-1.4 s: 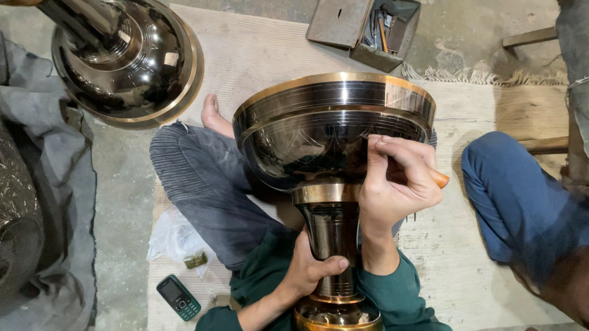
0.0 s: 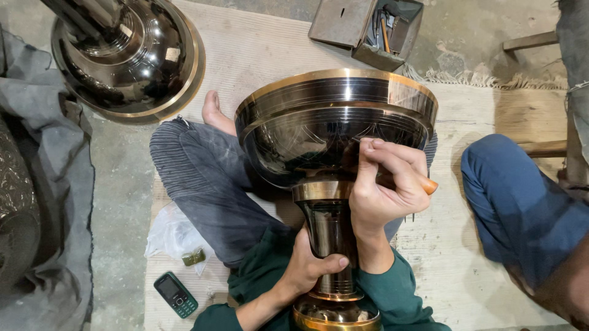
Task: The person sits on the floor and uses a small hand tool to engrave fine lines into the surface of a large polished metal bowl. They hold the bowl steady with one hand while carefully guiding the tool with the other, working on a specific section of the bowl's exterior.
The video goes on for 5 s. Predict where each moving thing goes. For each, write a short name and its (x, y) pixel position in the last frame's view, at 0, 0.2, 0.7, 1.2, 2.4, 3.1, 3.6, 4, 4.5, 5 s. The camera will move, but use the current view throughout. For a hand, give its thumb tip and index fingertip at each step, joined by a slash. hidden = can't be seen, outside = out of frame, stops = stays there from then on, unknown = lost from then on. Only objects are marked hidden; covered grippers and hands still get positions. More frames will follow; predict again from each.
engraving tool with orange wooden handle: (420, 179) (419, 181) (457, 167) (476, 131) (475, 67) (423, 87) (418, 95) (422, 101) stops
left hand: (345, 259)/(338, 218) (344, 260)/(337, 218) (343, 259)/(338, 225) (343, 253)/(335, 220) (329, 249)/(356, 236) (336, 252)/(334, 232) (334, 254)/(335, 221) (334, 255)/(333, 215) stops
right hand: (363, 141)/(367, 148) (361, 142)/(364, 150) (412, 141)/(418, 146) (449, 119)/(449, 119) (421, 86)/(426, 87) (368, 110)/(366, 103) (364, 112)/(362, 111) (361, 113)/(363, 118) (362, 115)/(365, 122) (372, 123)/(365, 128)

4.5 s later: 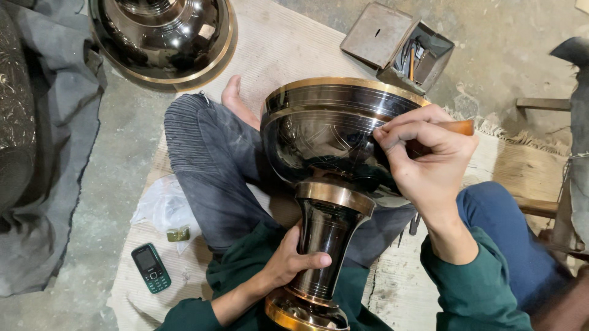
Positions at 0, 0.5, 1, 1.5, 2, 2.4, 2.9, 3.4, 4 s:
engraving tool with orange wooden handle: (442, 129) (441, 128) (441, 128) (439, 132) (441, 139) (439, 141) (439, 148) (440, 155) (442, 162)
left hand: (325, 260)/(326, 221) (324, 261)/(325, 223) (325, 261)/(324, 223) (323, 259)/(322, 224) (323, 260)/(323, 225) (323, 259)/(322, 226) (321, 259)/(321, 227) stops
right hand: (383, 130)/(385, 137) (391, 139)/(384, 141) (391, 141)/(387, 152) (395, 148)/(387, 155) (400, 157)/(388, 161) (398, 156)/(388, 161) (396, 160)/(390, 165) (391, 165)/(391, 168) (399, 171)/(394, 175)

